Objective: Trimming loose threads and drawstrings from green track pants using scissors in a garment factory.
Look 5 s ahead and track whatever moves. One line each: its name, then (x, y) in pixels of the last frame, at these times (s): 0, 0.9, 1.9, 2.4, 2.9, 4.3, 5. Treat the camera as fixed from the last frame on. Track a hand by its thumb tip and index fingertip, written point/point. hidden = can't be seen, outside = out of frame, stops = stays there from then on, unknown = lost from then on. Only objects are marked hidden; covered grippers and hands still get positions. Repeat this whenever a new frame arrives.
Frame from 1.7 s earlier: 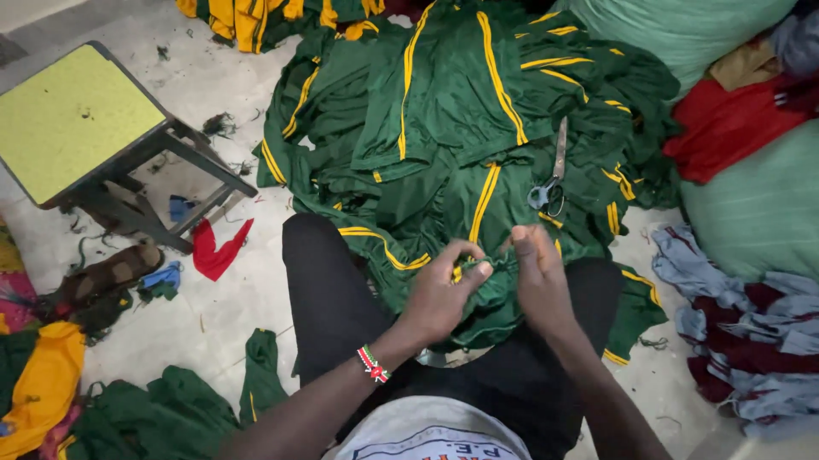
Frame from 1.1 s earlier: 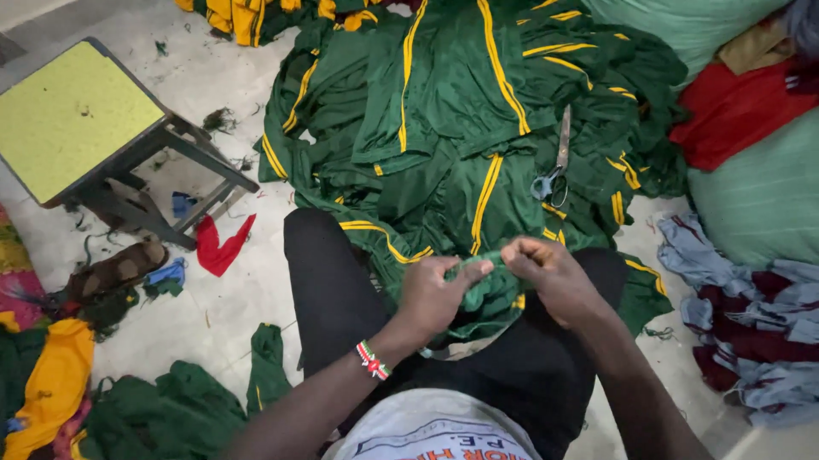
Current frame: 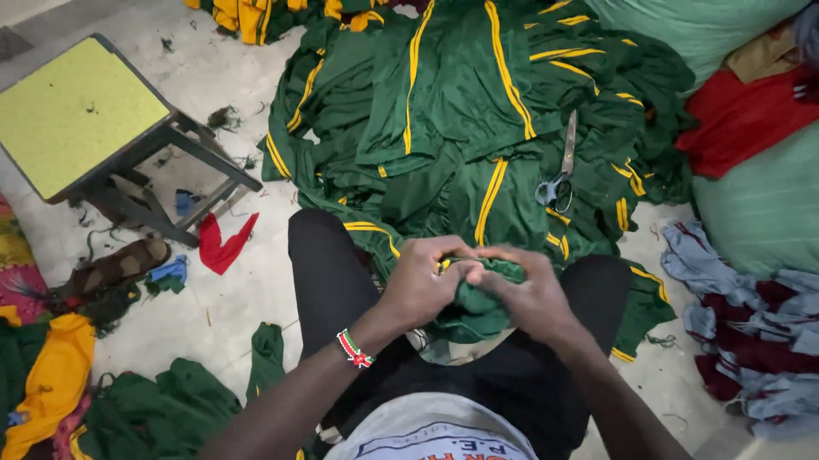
green track pants with yellow stripes: (479, 300) (490, 291) (494, 291) (499, 277) (493, 300) (497, 296) (476, 291)
left hand: (471, 263)/(479, 262) (453, 276)/(471, 250) (490, 258)/(475, 290) (495, 254)/(485, 294) (480, 275)/(475, 279) (490, 274)/(484, 301) (479, 276)/(469, 299)
right hand: (469, 273)/(470, 247) (511, 254)/(515, 251) (555, 216)/(500, 258) (526, 230)/(531, 239) (485, 255)/(486, 256) (518, 247)/(530, 268) (489, 295)/(488, 276)

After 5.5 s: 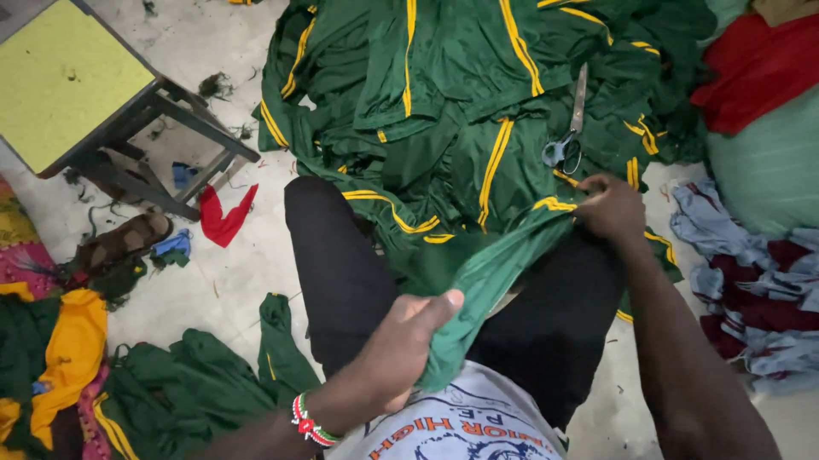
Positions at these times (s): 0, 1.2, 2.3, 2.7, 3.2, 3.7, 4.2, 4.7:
green track pants with yellow stripes: (484, 275) (488, 186) (483, 123) (488, 129) (501, 128) (502, 139) (503, 136) (510, 128)
left hand: (449, 297)/(460, 330) (447, 146)/(447, 133) (477, 69)/(486, 60) (497, 85)/(496, 84) (504, 81)/(496, 91) (516, 90)/(504, 102) (504, 79)/(492, 102) (508, 72)/(492, 94)
right hand: (576, 209)/(585, 191) (527, 137)/(546, 155) (528, 83)/(532, 89) (494, 85)/(492, 79) (524, 81)/(526, 93) (525, 71)/(505, 98) (525, 75)/(532, 93) (530, 73)/(535, 85)

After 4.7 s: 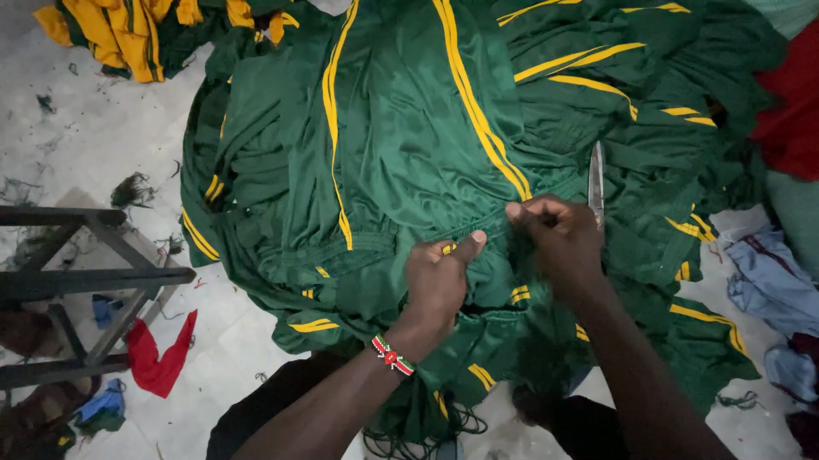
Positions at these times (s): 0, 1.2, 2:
left hand: (475, 229)/(453, 275) (481, 250)/(448, 297) (476, 267)/(454, 306)
right hand: (510, 210)/(520, 226) (497, 214)/(495, 242) (500, 219)/(504, 219)

